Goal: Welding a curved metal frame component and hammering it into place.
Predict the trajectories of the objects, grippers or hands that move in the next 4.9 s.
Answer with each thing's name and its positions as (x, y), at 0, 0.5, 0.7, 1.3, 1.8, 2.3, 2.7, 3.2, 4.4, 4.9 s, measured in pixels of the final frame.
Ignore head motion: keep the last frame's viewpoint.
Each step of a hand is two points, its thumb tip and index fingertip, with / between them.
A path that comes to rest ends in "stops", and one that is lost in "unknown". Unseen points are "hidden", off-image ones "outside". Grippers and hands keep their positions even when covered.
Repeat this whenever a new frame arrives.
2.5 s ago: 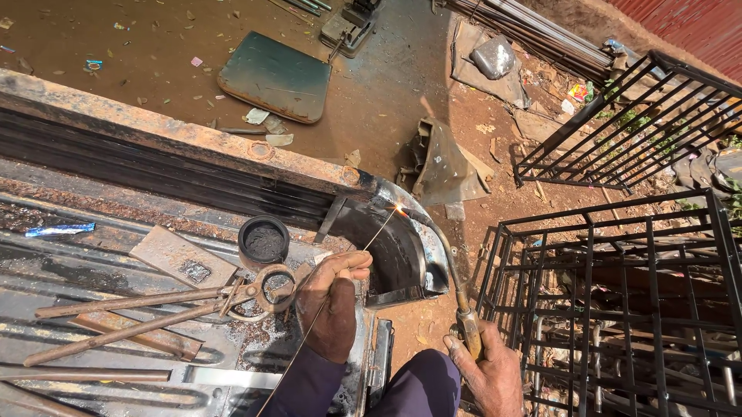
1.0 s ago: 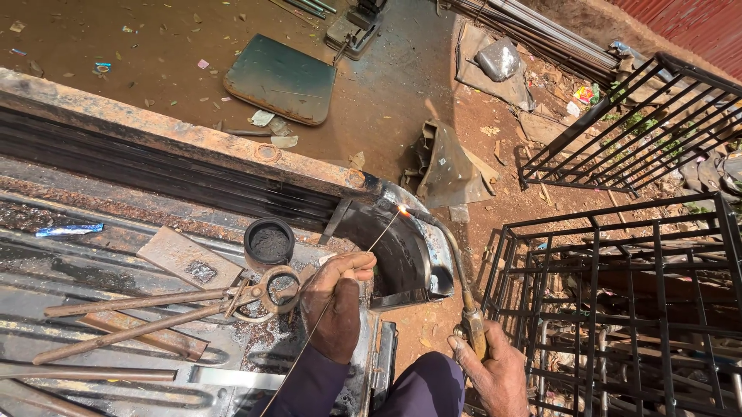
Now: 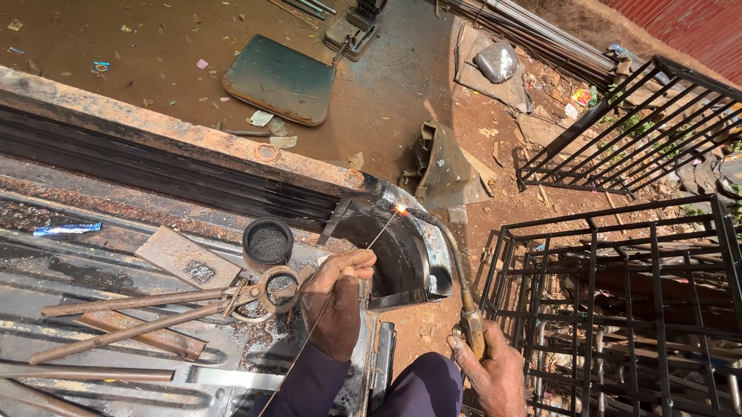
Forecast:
gas welding torch with curved neck: (467, 299) (467, 298) (465, 299) (465, 297) (463, 296) (461, 294) (460, 294) (462, 294) (460, 294) (531, 377)
thin metal filler rod: (328, 299) (328, 298) (328, 299) (327, 297) (326, 297) (324, 297) (326, 296) (326, 296) (314, 319) (323, 386)
left hand: (349, 269)/(367, 254) (348, 268)/(365, 252) (349, 268)/(366, 253) (348, 268)/(365, 252) (349, 268)/(365, 251) (346, 271)/(362, 250) (346, 269)/(363, 249) (347, 267)/(365, 249) (336, 290)/(347, 279) (342, 366)/(364, 342)
right hand: (452, 341)/(467, 328) (452, 340)/(467, 328) (451, 339)/(467, 330) (451, 339)/(466, 327) (450, 338)/(464, 327) (449, 337)/(463, 328) (449, 337)/(462, 325) (450, 337)/(464, 324) (452, 340)/(467, 325) outside/(525, 400)

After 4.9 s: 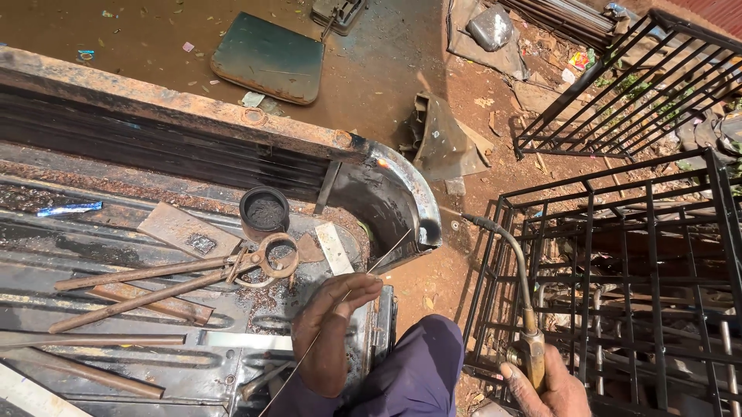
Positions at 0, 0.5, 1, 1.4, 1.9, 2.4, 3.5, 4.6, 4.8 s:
gas welding torch with curved neck: (529, 319) (497, 331) (502, 339) (508, 343) (514, 345) stops
thin metal filler rod: (327, 320) (341, 328) (338, 335) stops
left hand: (344, 301)/(364, 279) (360, 306)/(377, 296) (361, 308)/(378, 297) (363, 311)/(377, 298) (365, 310)/(377, 299) (365, 311)/(378, 300) (365, 308)/(378, 297) stops
right hand: (511, 363)/(523, 340) (491, 377)/(502, 354) (492, 385)/(507, 359) (498, 386)/(512, 364) stops

